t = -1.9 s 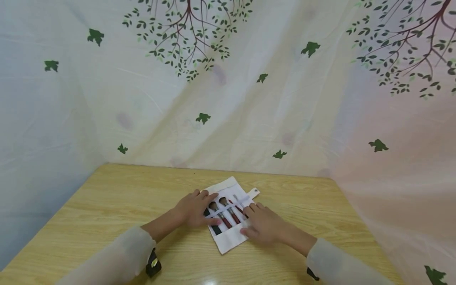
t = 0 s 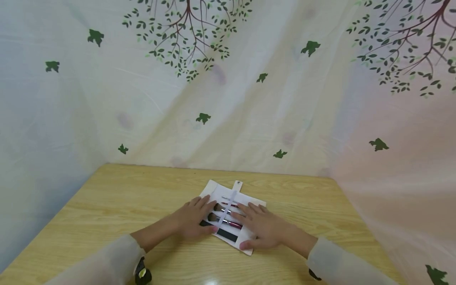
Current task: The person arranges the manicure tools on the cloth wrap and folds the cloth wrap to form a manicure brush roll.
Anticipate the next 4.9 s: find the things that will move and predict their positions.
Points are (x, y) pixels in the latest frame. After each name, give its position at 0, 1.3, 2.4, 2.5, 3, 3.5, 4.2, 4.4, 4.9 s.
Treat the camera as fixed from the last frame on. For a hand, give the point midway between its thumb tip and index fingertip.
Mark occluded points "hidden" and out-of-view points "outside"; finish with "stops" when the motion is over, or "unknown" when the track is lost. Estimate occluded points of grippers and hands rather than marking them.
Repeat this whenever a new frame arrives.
left hand: (218, 214) (218, 230) (199, 230) (199, 228) (198, 216) (200, 204) (200, 204) (201, 205) (209, 209)
right hand: (235, 229) (242, 231) (248, 228) (249, 226) (251, 222) (254, 213) (253, 210) (252, 209) (249, 211)

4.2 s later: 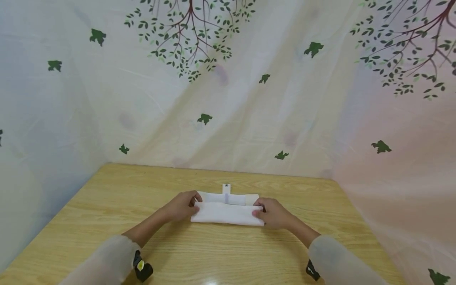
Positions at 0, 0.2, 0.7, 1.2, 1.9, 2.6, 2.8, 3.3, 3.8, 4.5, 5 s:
white cloth brush wrap: (227, 210) (227, 210) (228, 210) (228, 210) (227, 205) stops
left hand: (201, 205) (202, 207) (210, 211) (208, 218) (209, 203) (207, 193) (206, 193) (206, 194) (218, 196) (222, 199) (221, 199)
right hand: (254, 211) (254, 211) (251, 212) (249, 220) (249, 207) (250, 195) (249, 194) (250, 194) (249, 195) (237, 186) (233, 184)

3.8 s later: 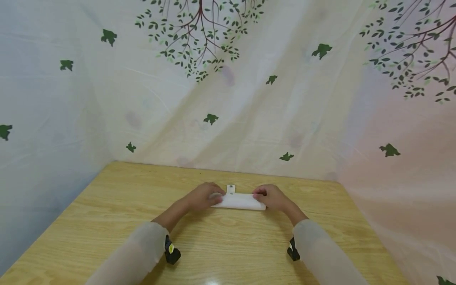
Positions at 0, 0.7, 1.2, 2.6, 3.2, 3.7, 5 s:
right hand: (254, 196) (242, 187) (238, 184) (234, 186) (235, 193) stops

